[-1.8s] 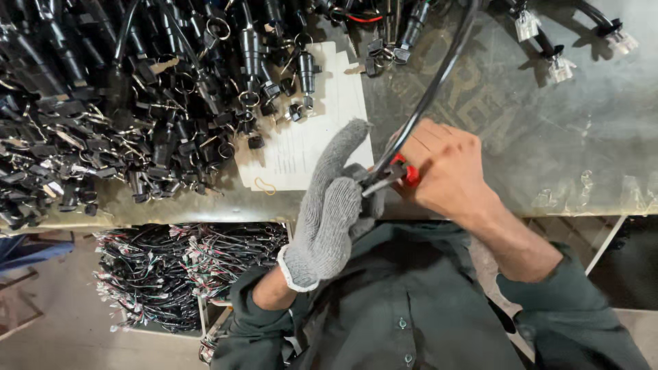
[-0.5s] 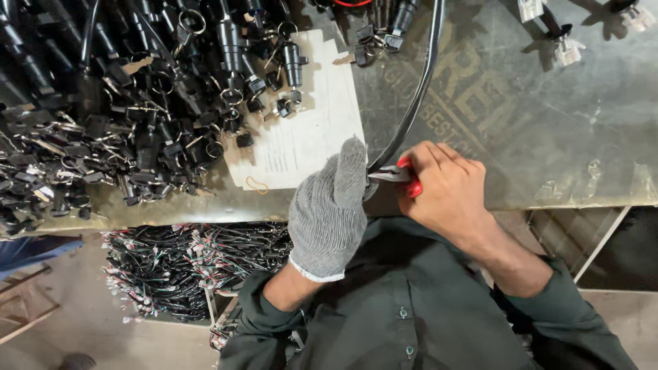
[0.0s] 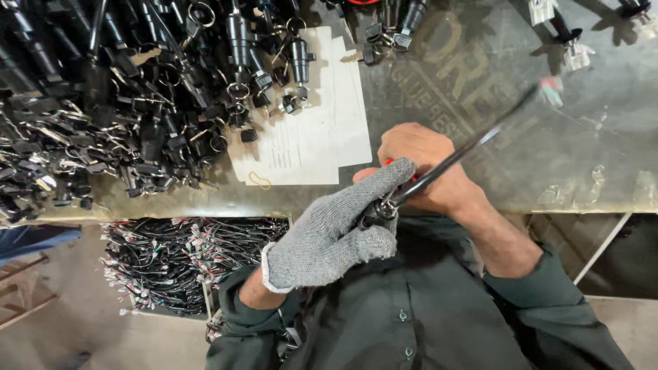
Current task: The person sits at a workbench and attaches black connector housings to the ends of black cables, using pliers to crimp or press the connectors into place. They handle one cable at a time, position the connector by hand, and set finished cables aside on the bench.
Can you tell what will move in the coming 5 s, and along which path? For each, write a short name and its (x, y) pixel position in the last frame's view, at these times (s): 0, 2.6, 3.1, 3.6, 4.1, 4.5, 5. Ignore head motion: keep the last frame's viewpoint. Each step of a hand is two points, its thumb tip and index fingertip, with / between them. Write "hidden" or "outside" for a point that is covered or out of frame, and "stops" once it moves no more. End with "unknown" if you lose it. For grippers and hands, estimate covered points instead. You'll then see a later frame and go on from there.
red and yellow pliers: (396, 168) (408, 121) stops
black cable with key switch: hidden outside (452, 125) (294, 222) (406, 254) (435, 235) (363, 140)
left hand: (389, 243)/(400, 170) (324, 159)/(280, 121) (407, 210)/(416, 186) (316, 208)/(321, 175) (418, 267)/(401, 223) (443, 254)/(418, 216) (350, 203)/(379, 195)
right hand: (365, 183)/(395, 167) outside (476, 109)/(438, 100) (351, 251)/(347, 233) (456, 303)/(382, 251) outside/(623, 282) (464, 119)/(418, 122)

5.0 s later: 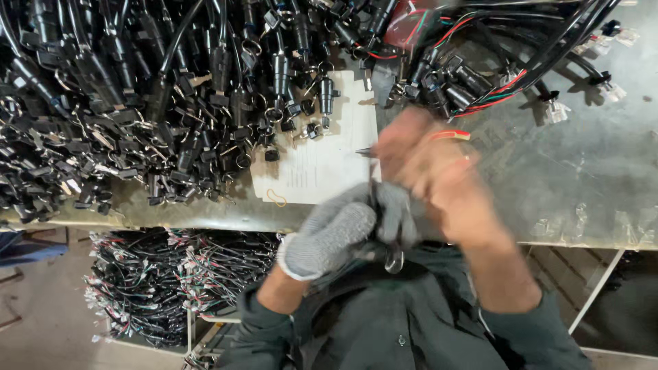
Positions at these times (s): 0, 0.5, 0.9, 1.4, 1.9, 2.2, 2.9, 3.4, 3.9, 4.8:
red and yellow pliers: (437, 139) (437, 139) (437, 139) (437, 139) (437, 139) (437, 139) (437, 139) (435, 136) (481, 166) (416, 200)
black cable with key switch: (378, 164) (302, 203) (286, 176) (301, 146) (303, 151) (331, 130) (280, 208) (333, 116) (409, 119) (439, 159)
left hand: (366, 217)/(391, 213) (376, 212)/(374, 189) (390, 213)/(371, 171) (385, 205)/(363, 156) (382, 205)/(358, 142) (395, 208)/(368, 153) (394, 243)/(400, 223) (359, 170)/(374, 147) (376, 201)/(393, 184) (360, 228)/(357, 192)
right hand: (467, 151)/(425, 154) (394, 210)/(399, 176) (402, 203)/(398, 182) (394, 198)/(389, 173) (390, 204)/(391, 181) (396, 199)/(389, 191) (397, 242)/(374, 230) (378, 205)/(402, 156) (434, 195)/(425, 172) (397, 197)/(409, 180)

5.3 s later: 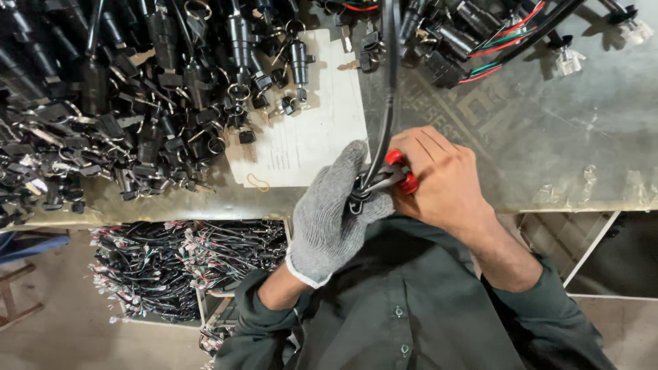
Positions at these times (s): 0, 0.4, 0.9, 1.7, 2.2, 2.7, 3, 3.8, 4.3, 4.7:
red and yellow pliers: (399, 175) (409, 180) (401, 183) (400, 143) (418, 133) stops
black cable with key switch: (391, 103) (416, 102) (430, 122) (230, 64) outside stops
black cable with key switch: hidden hidden hidden hidden (543, 9) (440, 58) (418, 26) (326, 205) (454, 260) (484, 182)
black cable with key switch: hidden hidden hidden hidden (526, 35) (466, 90) (472, 101) (484, 85) stops
left hand: (386, 205)/(355, 145) (362, 190)/(354, 147) (383, 234)/(377, 162) (246, 141)/(219, 104) (381, 138)/(369, 86) (408, 78)/(401, 53) (370, 98)/(381, 97) (307, 197)/(315, 187) (443, 302)/(437, 249) (380, 226)/(395, 220)
right hand: (396, 178)/(398, 157) (404, 184)/(415, 169) (380, 180)/(394, 167) (384, 164)/(405, 118) (590, 24)/(556, 3) (443, 67)/(461, 22) (437, 79)/(461, 61) (348, 237)/(344, 211) outside/(546, 306) outside/(644, 89)

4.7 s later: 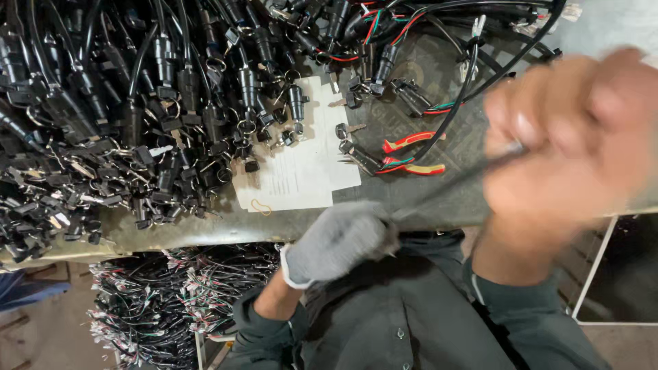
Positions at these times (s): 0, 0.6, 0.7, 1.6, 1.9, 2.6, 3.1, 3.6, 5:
red and yellow pliers: (403, 155) (403, 155) (403, 155) (403, 155) (403, 155) (403, 155) (403, 155) (403, 155) (394, 179)
black cable with key switch: (452, 185) (258, 195) (251, 198) (292, 139) (307, 133) (318, 173) (278, 117) (352, 110) (414, 126)
black cable with key switch: (452, 113) (452, 113) (452, 113) (452, 113) (452, 113) (452, 113) (452, 113) (401, 39) hidden
left hand: (371, 234)/(386, 232) (359, 205)/(341, 174) (362, 206)/(322, 162) (359, 192)/(342, 151) (365, 198)/(329, 153) (365, 225)/(373, 211) (308, 188)/(317, 159) (332, 209)/(343, 196) (373, 237)/(351, 167)
right hand: (638, 92)/(550, 101) (378, 200)/(372, 173) (389, 198)/(372, 174) (376, 198)/(378, 170) (379, 198)/(367, 190) (375, 237)/(358, 216) (391, 193)/(394, 164) (443, 70)/(452, 50) (373, 185)/(386, 169)

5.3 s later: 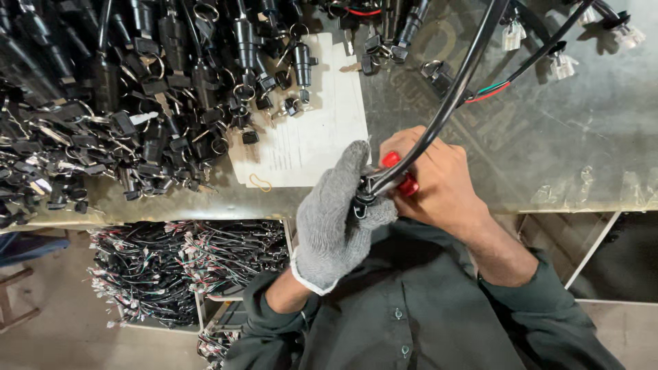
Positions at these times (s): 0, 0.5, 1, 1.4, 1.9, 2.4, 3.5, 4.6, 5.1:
red and yellow pliers: (399, 175) (412, 183) (407, 190) (405, 176) (414, 187) (404, 152) stops
black cable with key switch: (450, 103) (462, 99) (498, 174) (478, 133) (474, 133) hidden hidden hidden hidden
black cable with key switch: (535, 59) (535, 59) (535, 59) (535, 59) (535, 59) (535, 59) (330, 229) (374, 89) (262, 203)
left hand: (387, 205)/(357, 146) (369, 195)/(367, 152) (391, 241)/(401, 169) (390, 211)/(381, 145) (388, 231)/(392, 165) (27, 127)/outside (339, 198)/(372, 158) (352, 163)/(367, 149) (369, 212)/(368, 191)
right hand: (382, 175)/(390, 159) (404, 191)/(415, 171) (371, 185)/(393, 171) (397, 184)/(408, 173) (388, 183)/(403, 169) (440, 139)/(452, 97) (369, 248)/(362, 229) (442, 142)/(441, 139) (405, 196)/(391, 162)

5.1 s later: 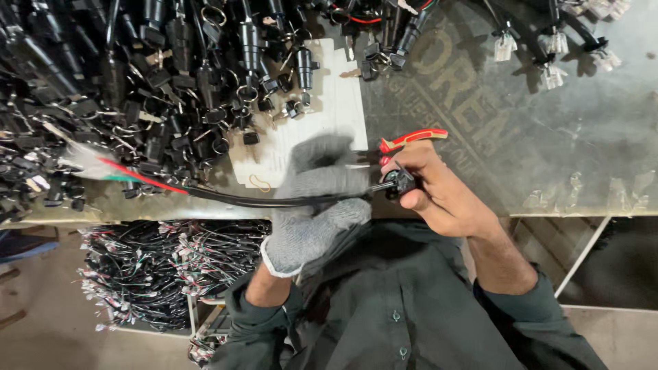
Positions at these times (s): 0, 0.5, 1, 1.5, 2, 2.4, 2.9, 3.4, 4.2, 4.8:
red and yellow pliers: (399, 147) (399, 147) (399, 147) (399, 147) (399, 147) (399, 152) (407, 168) (408, 173) (412, 178) (410, 180)
black cable with key switch: (262, 202) (289, 132) (344, 97) (287, 215) (341, 70) (353, 75) (468, 124) (430, 101) (458, 106) (477, 145)
left hand: (367, 213)/(366, 192) (381, 195)/(343, 132) (400, 200)/(390, 145) (387, 249)/(396, 220) (371, 173)/(381, 134) (342, 167)/(354, 147) (364, 208)/(355, 163) (386, 212)/(366, 146) (365, 194)/(369, 149) (389, 239)/(401, 172)
right hand: (402, 198)/(389, 165) (404, 189)/(392, 160) (405, 193)/(402, 190) (397, 238)/(369, 222) (379, 191)/(394, 154) (398, 166)/(415, 134) (401, 167)/(403, 149) (396, 176)/(395, 157) (399, 188)/(416, 172) (363, 174)/(391, 171)

